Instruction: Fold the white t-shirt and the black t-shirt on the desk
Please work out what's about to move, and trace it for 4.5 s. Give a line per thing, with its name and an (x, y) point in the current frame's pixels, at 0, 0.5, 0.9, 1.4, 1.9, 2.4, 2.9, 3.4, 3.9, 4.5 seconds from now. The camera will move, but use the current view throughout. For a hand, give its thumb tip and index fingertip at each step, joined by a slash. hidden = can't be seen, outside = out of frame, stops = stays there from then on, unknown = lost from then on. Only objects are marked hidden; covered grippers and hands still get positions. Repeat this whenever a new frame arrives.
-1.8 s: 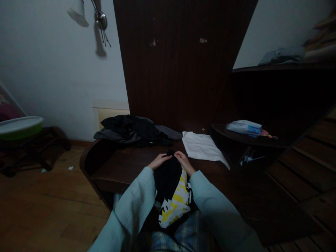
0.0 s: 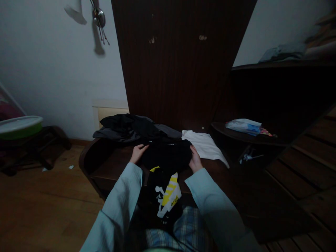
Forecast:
left hand: (150, 146)/(148, 149) (144, 143)/(145, 144) (147, 145)/(146, 147) (149, 148)/(146, 149) (147, 147)/(147, 147) (147, 147)/(146, 149) (151, 150)/(150, 152) (144, 148)/(145, 148) (129, 134)/(130, 133) (126, 129)/(127, 130)
right hand: (189, 146)/(189, 144) (191, 145)/(187, 144) (192, 144)/(186, 144) (195, 145)/(189, 145) (194, 145)/(188, 144) (193, 144)/(186, 144) (179, 152)/(178, 143) (187, 150)/(190, 148) (209, 137)/(208, 136) (202, 129)/(200, 134)

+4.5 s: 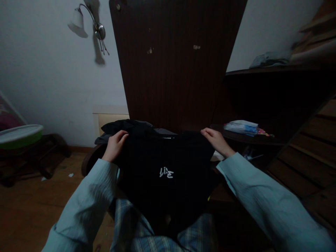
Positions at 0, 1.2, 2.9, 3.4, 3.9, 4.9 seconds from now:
black t-shirt with yellow and white print: (166, 181) (169, 184) (168, 191) stops
left hand: (128, 135)/(129, 135) (142, 143)/(142, 142) unknown
right hand: (201, 132)/(200, 137) (186, 141)/(187, 138) (180, 147)/(176, 147) (168, 158)/(167, 155) (170, 153)/(171, 155) (164, 158)/(163, 159)

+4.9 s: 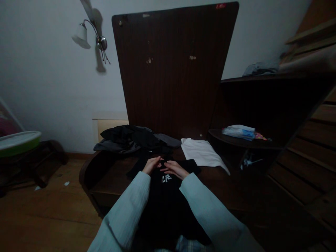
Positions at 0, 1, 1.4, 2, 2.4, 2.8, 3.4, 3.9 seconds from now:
black t-shirt with yellow and white print: (167, 198) (168, 198) (167, 191) (172, 197) (172, 195) (160, 187) (175, 196) (177, 206)
left hand: (161, 158)/(163, 160) (150, 157)/(152, 158) unknown
right hand: (164, 163)/(162, 165) (172, 162)/(171, 159) (187, 155)/(186, 156) (200, 168)/(194, 163) (196, 164)/(195, 164) (211, 153)/(209, 154) (221, 135)/(216, 134) (210, 158)/(204, 156)

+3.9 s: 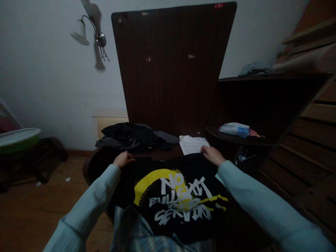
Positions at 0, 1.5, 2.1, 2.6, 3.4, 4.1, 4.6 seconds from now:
black t-shirt with yellow and white print: (174, 197) (167, 187) (167, 187) (166, 187) (166, 188) (166, 192) (167, 192)
left hand: (136, 161)/(133, 163) (138, 156)/(140, 154) (137, 154)/(138, 152) (145, 157)/(145, 153) (153, 164)/(152, 159) (149, 155)/(146, 156) (155, 158)/(154, 154)
right hand: (206, 154)/(201, 152) (192, 150)/(197, 152) (202, 151)/(202, 152) (186, 158)/(180, 152) (171, 163)/(171, 157) (176, 156)/(176, 157) (173, 158)/(175, 157)

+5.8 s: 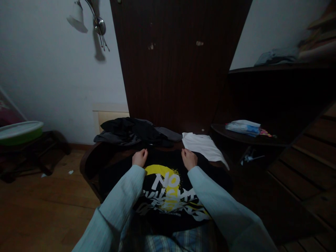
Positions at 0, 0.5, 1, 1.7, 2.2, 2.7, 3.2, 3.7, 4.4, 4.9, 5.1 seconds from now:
left hand: (147, 151)/(147, 155) (147, 160)/(147, 161) (135, 157)/(135, 158) (134, 159)/(134, 160) (132, 158)/(133, 159) (139, 161)/(143, 158) (140, 162)/(146, 156) (150, 156)/(148, 153) (156, 156)/(155, 152) (156, 157)/(158, 155) (155, 158)/(158, 155)
right hand: (182, 151)/(181, 154) (181, 161)/(181, 164) (197, 157)/(196, 156) (197, 160)/(197, 162) (200, 157)/(200, 160) (193, 158)/(192, 158) (187, 164)/(183, 158) (178, 157)/(180, 156) (173, 158)/(173, 153) (170, 160)/(168, 155) (171, 160)/(169, 156)

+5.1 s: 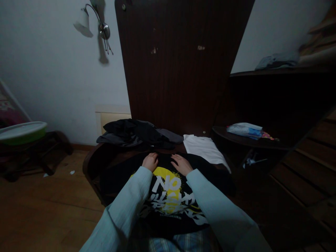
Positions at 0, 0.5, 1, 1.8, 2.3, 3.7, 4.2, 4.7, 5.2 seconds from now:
left hand: (157, 159)/(159, 157) (156, 160)/(159, 156) (158, 161)/(158, 156) (109, 176)/(107, 176) (103, 173)/(102, 176) (128, 160)/(123, 163) (122, 166)/(115, 169) (139, 168)/(138, 164) (156, 167)/(149, 160)
right hand: (172, 162)/(170, 158) (172, 162)/(170, 158) (172, 162)/(170, 158) (172, 162)/(170, 158) (172, 162)/(170, 158) (172, 162)/(170, 158) (172, 162)/(170, 158) (172, 162)/(170, 158) (176, 161)/(177, 162)

